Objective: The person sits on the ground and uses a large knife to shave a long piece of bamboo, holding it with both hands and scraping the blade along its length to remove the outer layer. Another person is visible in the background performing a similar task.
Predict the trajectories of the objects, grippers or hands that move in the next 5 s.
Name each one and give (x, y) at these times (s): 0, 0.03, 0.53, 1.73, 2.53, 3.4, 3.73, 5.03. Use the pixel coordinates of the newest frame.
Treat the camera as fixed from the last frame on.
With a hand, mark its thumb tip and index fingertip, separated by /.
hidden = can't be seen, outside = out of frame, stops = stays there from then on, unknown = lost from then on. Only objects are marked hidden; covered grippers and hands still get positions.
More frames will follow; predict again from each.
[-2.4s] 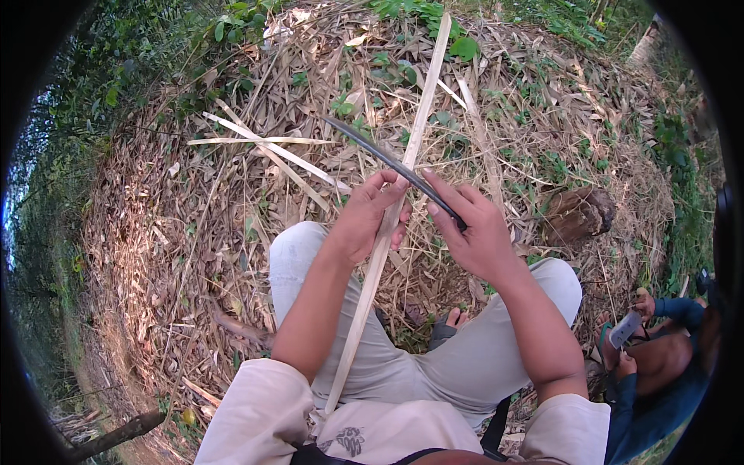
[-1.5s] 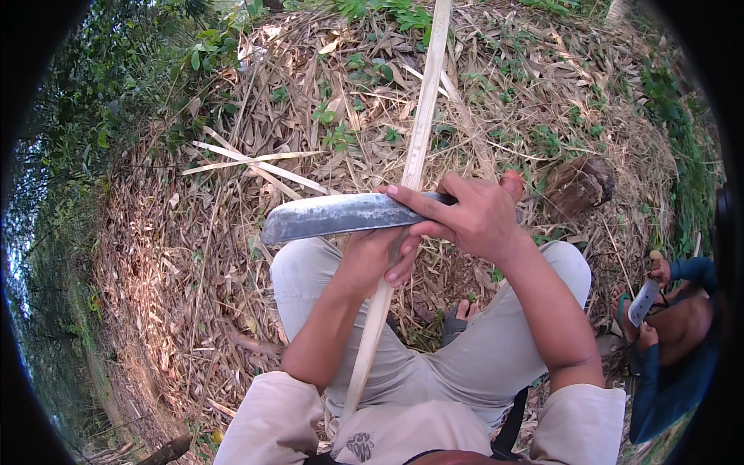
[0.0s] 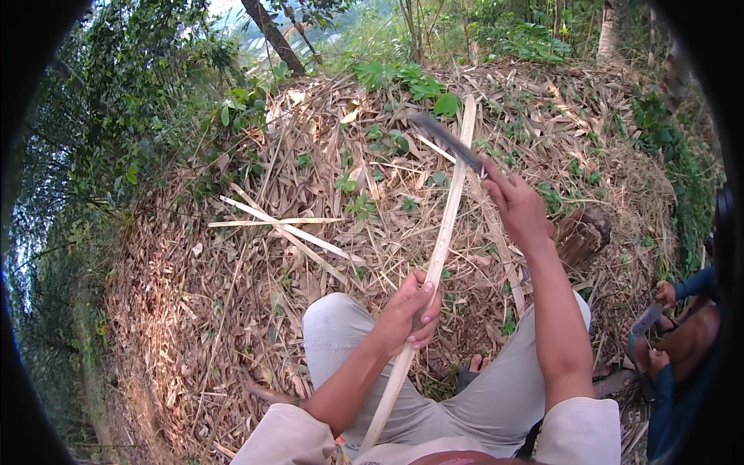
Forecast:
large knife with reddish wooden handle: (477, 166) (503, 146) (483, 200) (441, 210) (433, 222) (402, 261) (473, 177) (458, 189)
long pale bamboo strip: (434, 277) (433, 277) (402, 286) (419, 274) (419, 282) (409, 273) (424, 281) (418, 289)
left hand: (423, 278)/(429, 283) (426, 286)/(431, 290) (410, 260)/(419, 262) (427, 266)/(439, 266) (421, 268)/(429, 270) (406, 271)/(417, 281) (421, 284)/(427, 285) (415, 295)/(421, 297)
right hand: (486, 194)/(486, 168) (504, 174)/(506, 151) (480, 204)/(480, 216) (447, 229)/(447, 208) (441, 240)/(443, 214) (419, 284)/(402, 257) (474, 202)/(472, 175) (466, 208)/(459, 182)

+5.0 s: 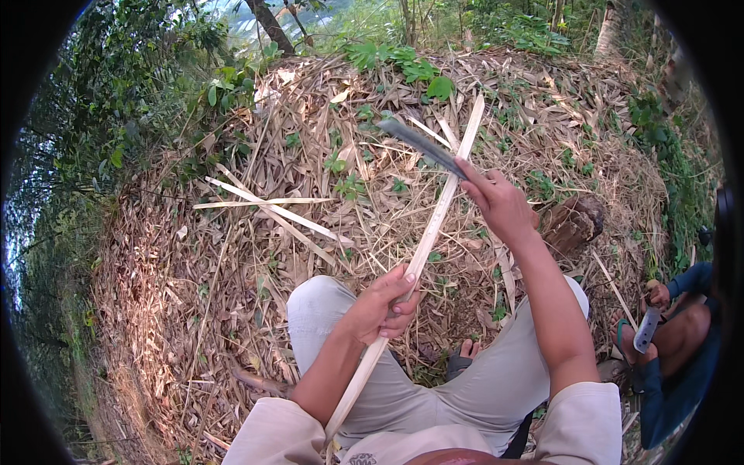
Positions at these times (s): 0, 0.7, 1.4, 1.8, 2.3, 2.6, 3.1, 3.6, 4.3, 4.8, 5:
large knife with reddish wooden handle: (457, 169) (477, 166) (408, 245) (435, 224) (405, 225) (383, 209) (353, 183) (359, 206) (364, 213) (357, 201) (344, 187)
long pale bamboo strip: (415, 270) (374, 274) (275, 194) (350, 215) (381, 221) (365, 219) (354, 196) (365, 217) (379, 217) (356, 216) (352, 215)
left hand: (411, 276)/(418, 279) (364, 330)/(371, 336) (219, 143)/(236, 140) (328, 189)/(333, 197) (374, 199)/(392, 212) (342, 181)/(361, 195) (324, 191)/(340, 187) (339, 217)/(348, 214) (348, 212)/(354, 214) (333, 206)/(339, 205) (308, 192)/(325, 193)
right hand: (464, 188)/(459, 161) (476, 171)/(478, 157) (388, 265)/(392, 263) (432, 225)/(429, 217) (421, 240)/(410, 214) (402, 244)/(399, 208) (361, 294)/(364, 294) (374, 283)/(384, 285) (641, 343)/(599, 366) (633, 318)/(537, 267) (572, 261)/(497, 214)

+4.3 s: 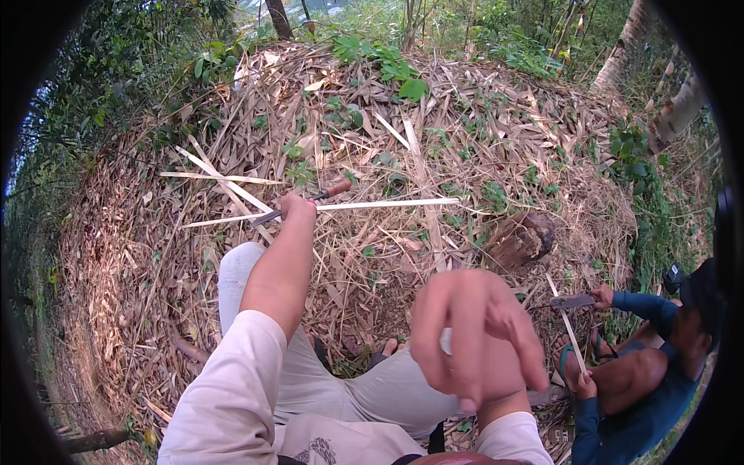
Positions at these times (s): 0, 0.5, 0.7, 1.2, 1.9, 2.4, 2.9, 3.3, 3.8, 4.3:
large knife with reddish wooden handle: (302, 202) (295, 190) (282, 173) (294, 195) (279, 188) (282, 186) (273, 171) (325, 152) (328, 190) (321, 203)
long pale bamboo strip: (316, 208) (292, 204) (286, 202) (286, 215) (256, 190) (265, 195) (241, 161) (285, 169) (323, 203) (333, 226)
left hand: (287, 199)/(292, 202) (271, 191)/(278, 191) (249, 175)/(264, 178) (262, 184)/(275, 190) (247, 179)/(260, 185) (249, 174)/(261, 181) (238, 160)/(255, 167) (280, 131)/(295, 136) (326, 190)/(334, 200) (338, 214)/(344, 224)
right hand: (533, 376)/(468, 390) (531, 343)/(399, 261) (451, 262)/(387, 207) (433, 258)/(370, 248) (413, 455)/(465, 415) (341, 368)/(338, 374) (343, 202)/(342, 159) (354, 198)/(361, 176) (357, 212)/(374, 214) (371, 208)/(380, 208)

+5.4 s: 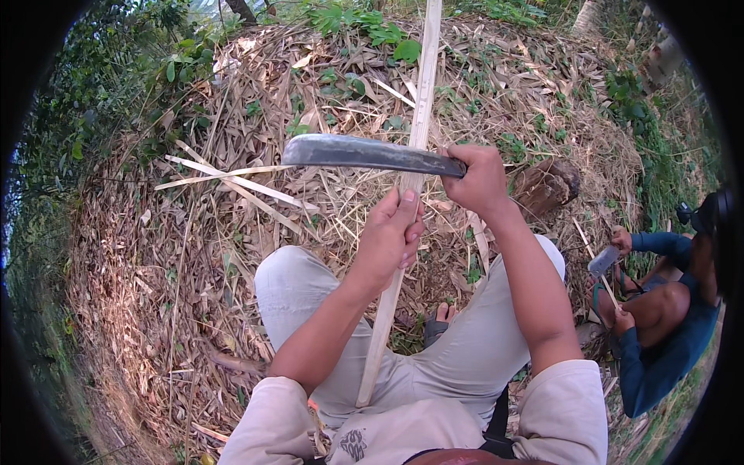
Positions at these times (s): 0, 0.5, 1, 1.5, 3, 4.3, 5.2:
large knife with reddish wooden handle: (399, 158) (406, 144) (487, 97) (434, 134) (471, 161) (451, 130) (479, 113)
long pale bamboo strip: (407, 203) (412, 204) (413, 203) (422, 207) (441, 205) (397, 207) (402, 209)
left hand: (413, 191)/(422, 208) (412, 185)/(423, 204) (409, 192)/(422, 215) (423, 204)/(429, 213) outside/(627, 426) (388, 185)/(410, 215) (406, 211)/(401, 234)
right hand: (438, 165)/(445, 168) (449, 155)/(453, 152) (483, 127)/(485, 142) (422, 162)/(434, 170) (450, 154)/(456, 159) (443, 154)/(455, 160) (477, 139)/(482, 145)

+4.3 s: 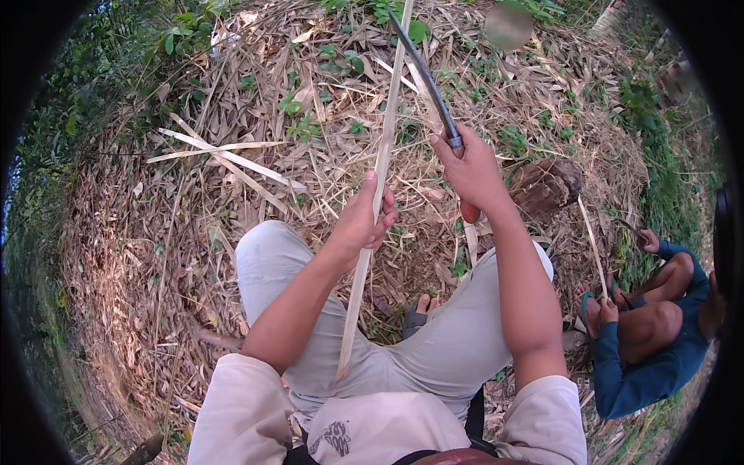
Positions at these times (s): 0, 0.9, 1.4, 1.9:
large knife with reddish wooden handle: (444, 116) (479, 101) (370, 196) (537, 115)
long pale bamboo strip: (378, 195) (383, 197) (372, 202) (382, 226)
left hand: (369, 171)/(391, 204) (386, 200)/(381, 223) (375, 207)/(375, 205) (373, 254)/(371, 261)
right hand: (433, 142)/(446, 150) (474, 129)/(479, 136) (413, 183)/(412, 178) (520, 126)/(527, 142)

